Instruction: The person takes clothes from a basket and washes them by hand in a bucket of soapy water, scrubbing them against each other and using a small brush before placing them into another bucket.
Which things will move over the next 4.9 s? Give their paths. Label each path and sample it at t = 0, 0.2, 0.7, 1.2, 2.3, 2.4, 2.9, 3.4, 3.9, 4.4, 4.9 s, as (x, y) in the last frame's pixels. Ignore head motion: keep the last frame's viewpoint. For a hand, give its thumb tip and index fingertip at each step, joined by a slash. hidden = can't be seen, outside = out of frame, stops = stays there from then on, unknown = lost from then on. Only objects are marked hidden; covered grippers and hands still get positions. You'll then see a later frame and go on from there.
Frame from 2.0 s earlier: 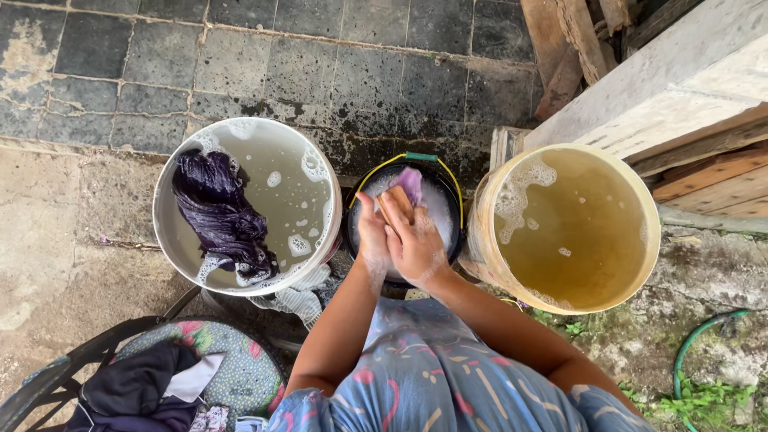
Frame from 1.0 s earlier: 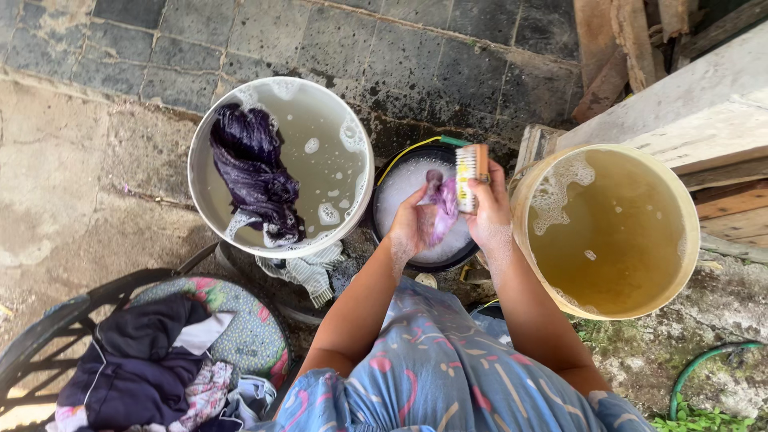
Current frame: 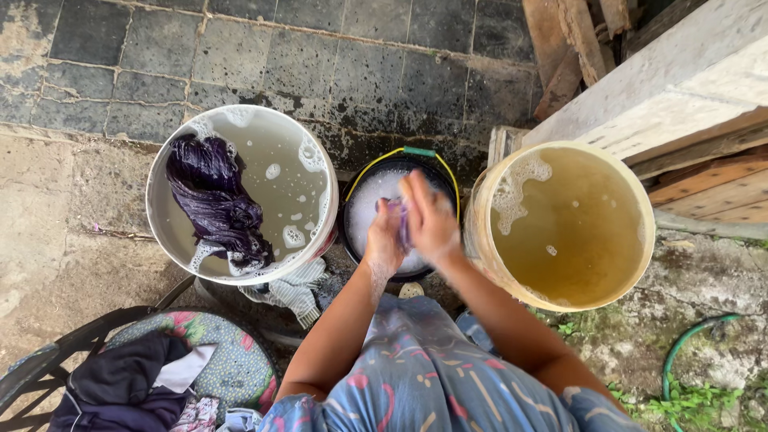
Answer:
small lilac cloth: (402, 221) (407, 196) (399, 208) (399, 186) (422, 197) (424, 199) (394, 208) (390, 232) (400, 228) (397, 220) (393, 211)
wooden scrub brush: (413, 194) (397, 214) (418, 185) (390, 217) (571, 208) stops
left hand: (377, 200)/(415, 196) (354, 196)/(409, 190) (358, 195)/(411, 190) (346, 188)/(402, 187) (368, 169)/(436, 181) (374, 171)/(438, 186) (390, 231)/(393, 234) (389, 215)/(400, 223) (393, 209)/(381, 206) (387, 222)/(380, 232) (387, 203)/(401, 204)
right hand: (406, 203)/(413, 173) (399, 218)/(405, 188) (413, 193)/(419, 164) (399, 227)/(403, 196) (489, 196)/(494, 193) (438, 204)/(431, 211) (388, 238)/(395, 214) (385, 235)/(400, 206) (398, 202)/(397, 213) (394, 226)/(392, 229) (382, 225)/(401, 200)

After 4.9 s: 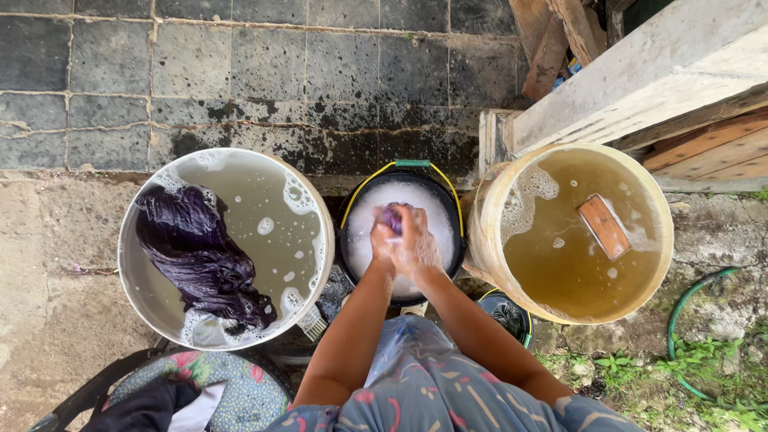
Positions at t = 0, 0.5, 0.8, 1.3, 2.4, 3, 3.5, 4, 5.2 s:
small lilac cloth: (392, 220) (395, 217) (397, 217) (403, 216) (385, 241) (418, 259) hidden hidden (404, 224)
left hand: (384, 210)/(400, 210) (401, 222)/(385, 216) (396, 238)/(380, 226) (390, 207)/(402, 206) (374, 220)/(395, 224) (407, 227)/(403, 231) (396, 244)/(388, 242) (392, 217)/(391, 212) (403, 223)/(415, 220)
right hand: (384, 239)/(401, 209) (391, 220)/(403, 215) (384, 236)/(384, 230) (391, 224)/(404, 205) (388, 250)/(391, 223) (412, 222)/(415, 228) (393, 240)/(397, 227) (381, 235)/(383, 225) (395, 240)/(412, 222)

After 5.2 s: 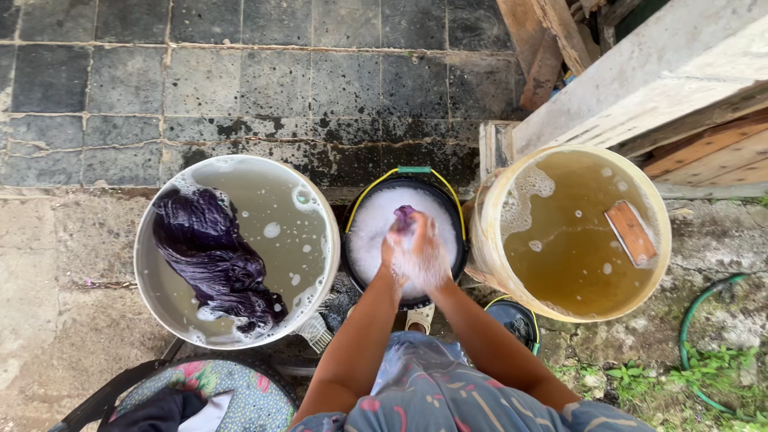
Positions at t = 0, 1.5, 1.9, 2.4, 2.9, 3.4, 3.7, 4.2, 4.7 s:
small lilac cloth: (404, 218) (425, 220) (442, 255) (279, 338) (279, 338) hidden hidden hidden hidden
green and white striped garment: (314, 332) (314, 332) (314, 332) (314, 332) (314, 332) (314, 332) (314, 332) (276, 340) (265, 397)
left hand: (403, 223)/(415, 220) (397, 217)/(415, 210) (413, 210)/(418, 216) (287, 247)/(232, 247) (283, 339)/(270, 340) (342, 330)/(339, 330) (332, 318)/(329, 318) (321, 305)/(318, 305) (295, 337)/(300, 312)
right hand: (396, 236)/(412, 219) (408, 217)/(425, 208) (414, 204)/(414, 210) (290, 220)/(288, 192) (304, 315)/(300, 311) (359, 315)/(337, 306) (346, 313)/(328, 310) (320, 286)/(304, 262) (332, 302)/(308, 292)

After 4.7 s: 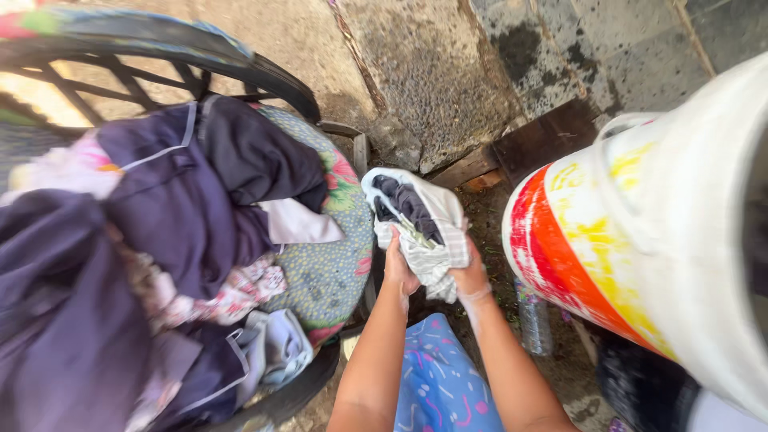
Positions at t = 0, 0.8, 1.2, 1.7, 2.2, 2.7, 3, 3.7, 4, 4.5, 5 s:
green and white striped garment: (422, 234) (30, 29) hidden outside (274, 230) hidden hidden hidden hidden hidden hidden
small light blue garment: hidden (84, 56) (15, 52) (87, 14) outside (322, 98) (282, 94) (360, 119) stops
dark navy patterned garment: hidden (221, 76) (216, 74) (210, 72) (191, 174) (218, 107) (234, 147) (300, 77) stops
dark grey garment: (406, 206) (199, 131) hidden hidden hidden (394, 278) stops
left hand: (394, 226)/(422, 224) (107, 151)/(68, 184) (259, 141)/(189, 53) (244, 152)/(159, 70) (132, 43)/(74, 76) (101, 94)/(89, 105) (126, 143)/(105, 131) (379, 288)/(384, 227) (342, 202)/(335, 196) (430, 273)/(413, 218) unknown
right hand: (444, 264)/(449, 229) outside outside outside (382, 135)/(382, 139) outside unknown

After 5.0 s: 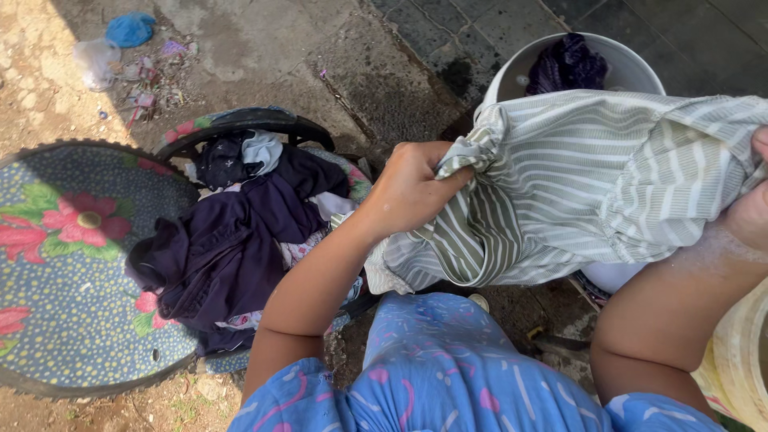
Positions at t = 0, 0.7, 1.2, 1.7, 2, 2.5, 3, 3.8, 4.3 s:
green and white striped garment: (564, 186) (594, 224) (748, 183) (552, 216) (519, 234) (530, 236) (609, 207) (529, 216) (561, 229)
left hand: (466, 175)/(467, 169) (660, 169)/(662, 179) (743, 146)/(750, 135) (528, 237)/(525, 219) (504, 240)/(499, 227) (511, 233)/(506, 227) (620, 188)/(623, 182) (521, 230)/(509, 244) (557, 188)/(567, 207)
right hand: (767, 146)/(754, 145) (611, 254)/(637, 244) outside (554, 249)/(558, 217) (505, 243)/(516, 233) (528, 240)/(530, 236) (582, 228)/(626, 188) (525, 215)/(529, 214) (543, 237)/(578, 219)

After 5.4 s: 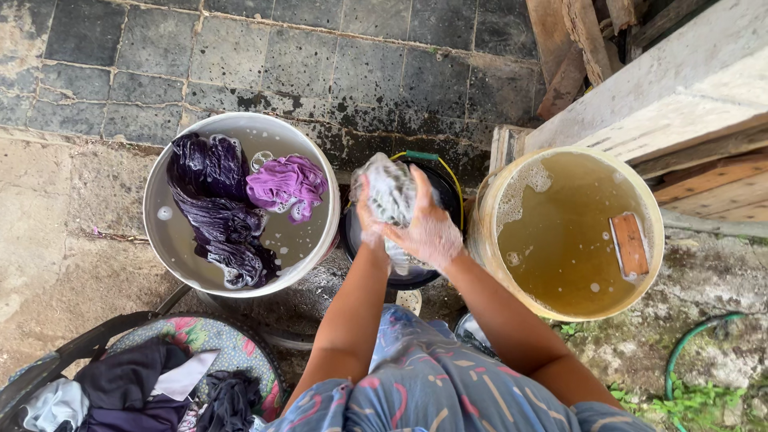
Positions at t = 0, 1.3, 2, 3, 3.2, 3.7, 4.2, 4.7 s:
green and white striped garment: (390, 202) (410, 225) (410, 218) (410, 223) (393, 210) (385, 217) (386, 214) (416, 212)
left hand: (372, 182)/(388, 169) (387, 185)/(386, 182) (403, 196)/(411, 177) (363, 196)/(413, 190) (343, 188)/(404, 180) (382, 190)/(413, 184) (359, 195)/(394, 175) (393, 211)/(417, 203)
right hand: (381, 226)/(409, 173) (424, 185)/(420, 186) (420, 174)/(408, 172) (389, 192)/(396, 186) (377, 225)/(407, 185) (400, 184)/(412, 175) (394, 235)/(409, 207) (403, 201)/(427, 171)

